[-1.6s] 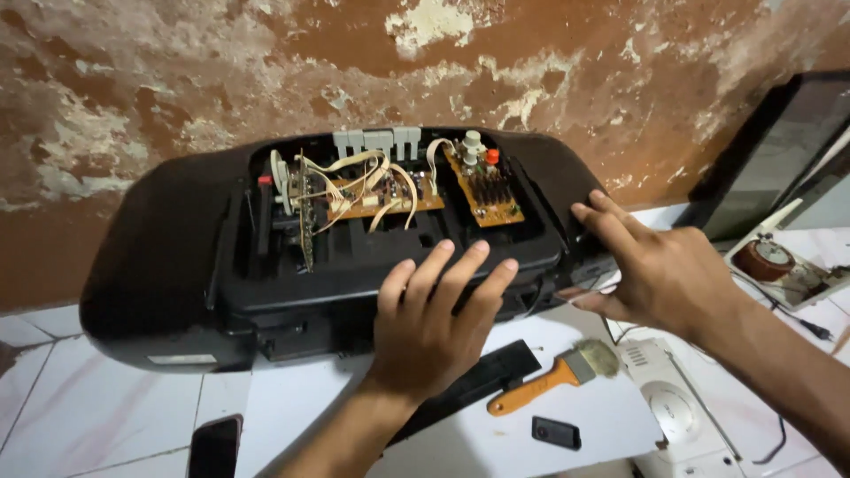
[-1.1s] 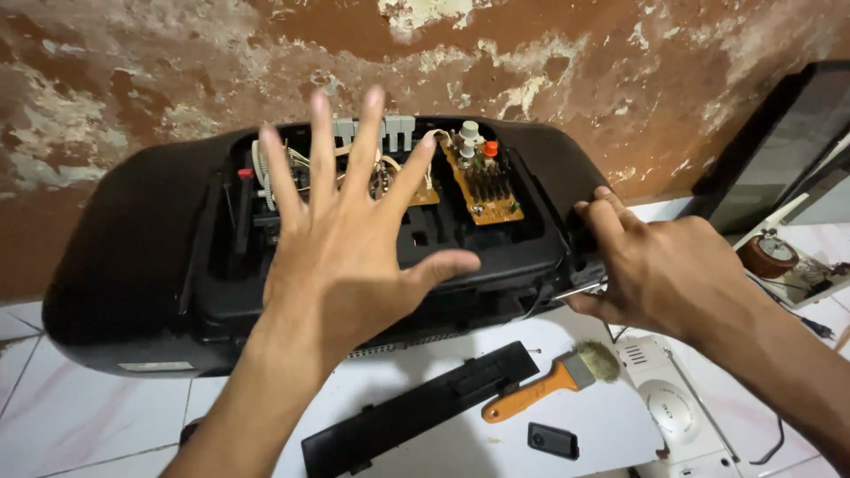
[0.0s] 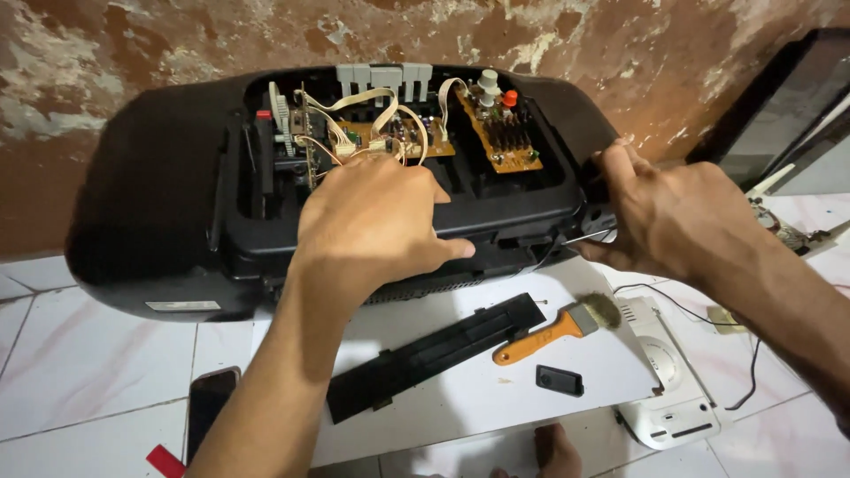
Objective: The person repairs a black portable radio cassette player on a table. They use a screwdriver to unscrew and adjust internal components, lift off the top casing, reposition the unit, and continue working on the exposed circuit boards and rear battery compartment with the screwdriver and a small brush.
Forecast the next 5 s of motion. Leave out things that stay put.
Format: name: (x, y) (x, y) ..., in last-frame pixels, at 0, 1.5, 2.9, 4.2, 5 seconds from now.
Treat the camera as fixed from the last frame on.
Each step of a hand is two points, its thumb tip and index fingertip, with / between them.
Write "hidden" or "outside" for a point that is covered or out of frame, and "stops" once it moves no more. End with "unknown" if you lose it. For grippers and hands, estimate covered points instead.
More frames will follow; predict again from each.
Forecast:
black portable radio cassette player: (345, 197) (357, 198) (388, 111) stops
thin metal screwdriver: (591, 235) (592, 241) hidden (597, 142) (627, 124)
left hand: (457, 253)/(431, 205) (454, 236)/(452, 182) (511, 160)/(491, 3) (522, 127)/(493, 5) (522, 128)/(495, 7)
right hand: (578, 245)/(630, 170) (571, 247)/(590, 149) (592, 105)/(602, 32) (603, 101)/(601, 100) (625, 125)/(604, 110)

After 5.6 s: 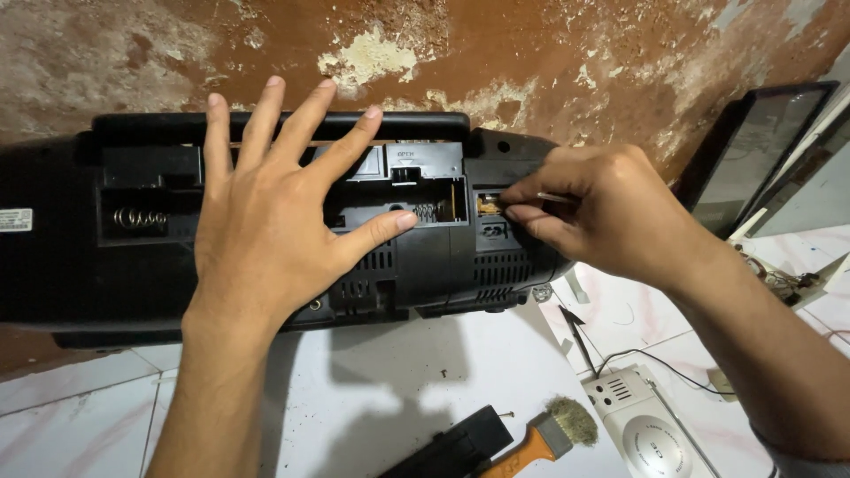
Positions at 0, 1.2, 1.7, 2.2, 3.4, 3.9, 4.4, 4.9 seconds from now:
black portable radio cassette player: (276, 232) (265, 235) (256, 237) (251, 237) (254, 238) (250, 236) (249, 240) (247, 242)
thin metal screwdriver: (555, 199) hidden hidden (554, 217) (492, 210) (487, 254) (492, 244) (508, 253)
left hand: (418, 228)/(376, 119) (408, 216)/(372, 108) (402, 210)/(370, 104) (399, 209)/(367, 106) stops
right hand: (528, 213)/(514, 197) (526, 223)/(513, 212) (527, 229)/(515, 222) (527, 225)/(511, 214) stops

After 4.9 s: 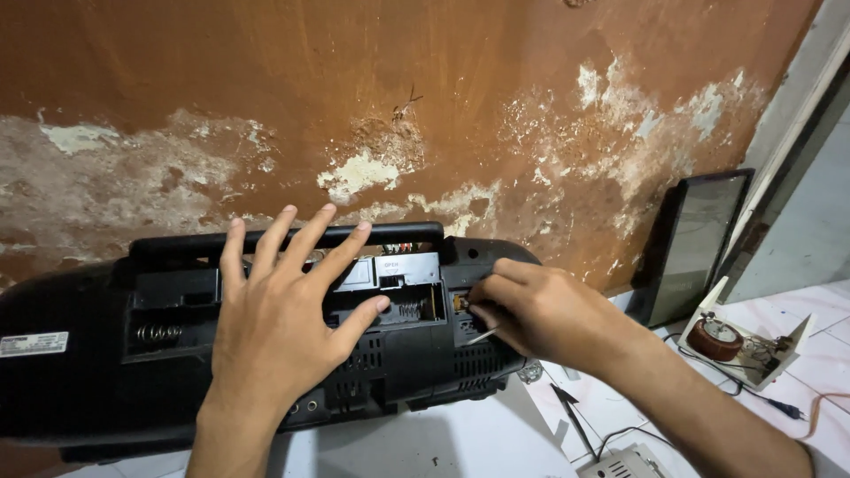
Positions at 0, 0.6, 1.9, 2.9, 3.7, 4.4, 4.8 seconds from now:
black portable radio cassette player: (270, 341) (275, 341) (292, 357) (303, 346) stops
thin metal screwdriver: (483, 336) (523, 264) (541, 278) (532, 333) (515, 372) (485, 379) (496, 375)
left hand: (385, 304)/(364, 231) (385, 306)/(365, 232) (429, 324)/(427, 251) (387, 328)/(408, 257) (392, 329)/(410, 256) (393, 327)/(411, 259) (391, 322)/(413, 258)
right hand: (485, 306)/(485, 299) (498, 299)/(494, 276) (506, 304)/(489, 261) (508, 345)/(484, 328) (491, 355)/(478, 346) (481, 338)/(477, 332) (480, 330)/(487, 332)

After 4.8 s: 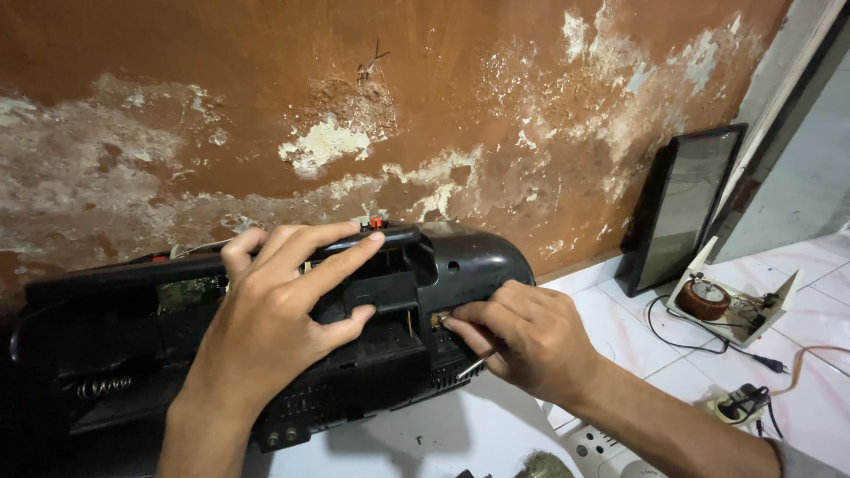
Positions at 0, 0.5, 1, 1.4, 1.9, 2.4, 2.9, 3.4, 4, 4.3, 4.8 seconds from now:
black portable radio cassette player: (256, 345) (256, 351) (257, 354) (255, 358) (256, 356) (259, 358) (277, 370) (301, 362) (291, 384) (285, 392) (283, 398)
thin metal screwdriver: (475, 365) (515, 294) (489, 310) (486, 323) (484, 336) (517, 332) (519, 352) (526, 372) (556, 404) outside (510, 477)
left hand: (358, 313)/(377, 242) (359, 320)/(376, 246) (360, 321)/(375, 247) (363, 324)/(378, 249) (360, 326)/(378, 254) (362, 329)/(380, 254) (383, 363)/(401, 270) (391, 400)/(397, 352) (390, 411)/(390, 407) (379, 418)/(395, 410) (379, 421)/(395, 417)
right hand: (458, 317)/(465, 320) (481, 311)/(477, 283) (469, 328)/(473, 241) (457, 329)/(474, 238) (444, 330)/(496, 245) (487, 341)/(477, 246) (490, 359)/(495, 268) (495, 373)/(503, 284) (515, 392)/(517, 335) (526, 475)/(508, 469) outside/(505, 468)

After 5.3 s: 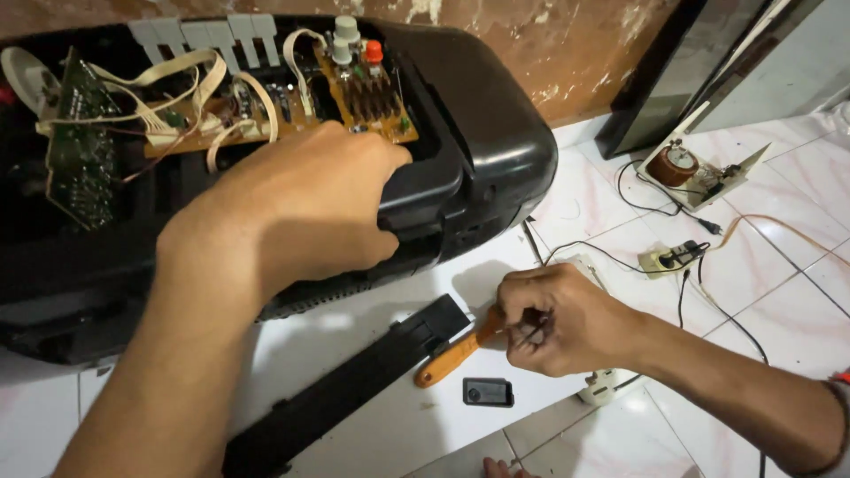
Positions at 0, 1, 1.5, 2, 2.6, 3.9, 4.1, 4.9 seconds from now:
black portable radio cassette player: (226, 186) (134, 151) (134, 151) (134, 151) (167, 170) (184, 173) (185, 171) (200, 174)
thin metal screwdriver: (530, 336) (562, 287) (640, 150) (594, 241) (535, 300) (523, 279) (540, 252) (541, 230)
small black plastic cover: (487, 392) (503, 276) (588, 145) (542, 171) (494, 247) (489, 228) stops
left hand: (344, 236)/(369, 227) (455, 193)/(465, 160) (518, 173)/(520, 147) (489, 187)/(487, 177) (399, 270)/(376, 137) (442, 188)/(502, 102) (443, 192)/(503, 102) (443, 218)/(503, 114)
right hand: (516, 342)/(531, 335) (513, 309)/(498, 289) (571, 183)/(570, 230) (528, 223)/(535, 154) (508, 253)/(516, 231) (504, 234)/(507, 216) (500, 235)/(506, 216) (494, 235)/(496, 236)

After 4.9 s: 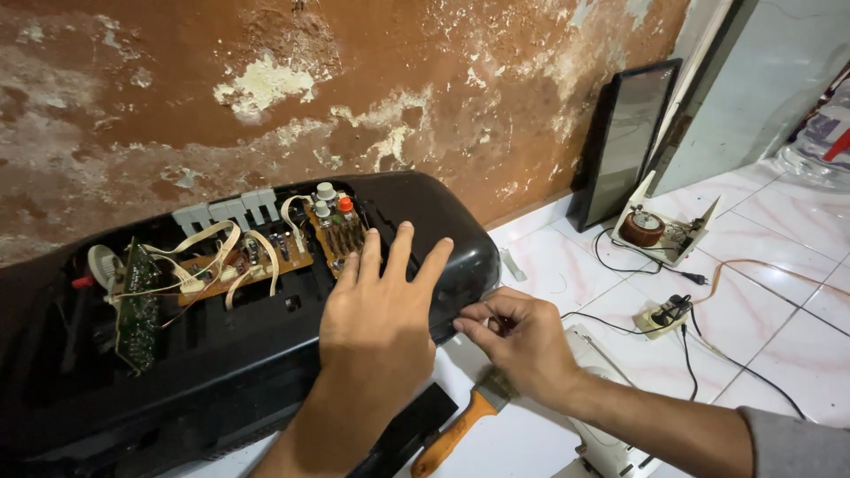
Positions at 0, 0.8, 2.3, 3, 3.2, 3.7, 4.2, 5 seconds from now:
black portable radio cassette player: (226, 329) (235, 328) (246, 324) (246, 323) (241, 330) (231, 336) stops
thin metal screwdriver: (499, 319) (503, 313) (502, 331) (493, 348) (488, 353) (490, 342) (490, 346) (477, 333)
left hand: (415, 324)/(439, 241) (405, 308)/(443, 242) (426, 339)/(446, 244) (437, 337)/(449, 243) (435, 333)/(448, 243) (426, 313)/(441, 243) (430, 336)/(442, 242) (435, 337)/(443, 243)
right hand: (462, 329)/(464, 329) (462, 333)/(466, 330) (469, 346)/(461, 340) (464, 343)/(462, 335) (460, 346)/(459, 336) (459, 347)/(459, 339) (458, 349)/(459, 340) (458, 339)/(464, 354)

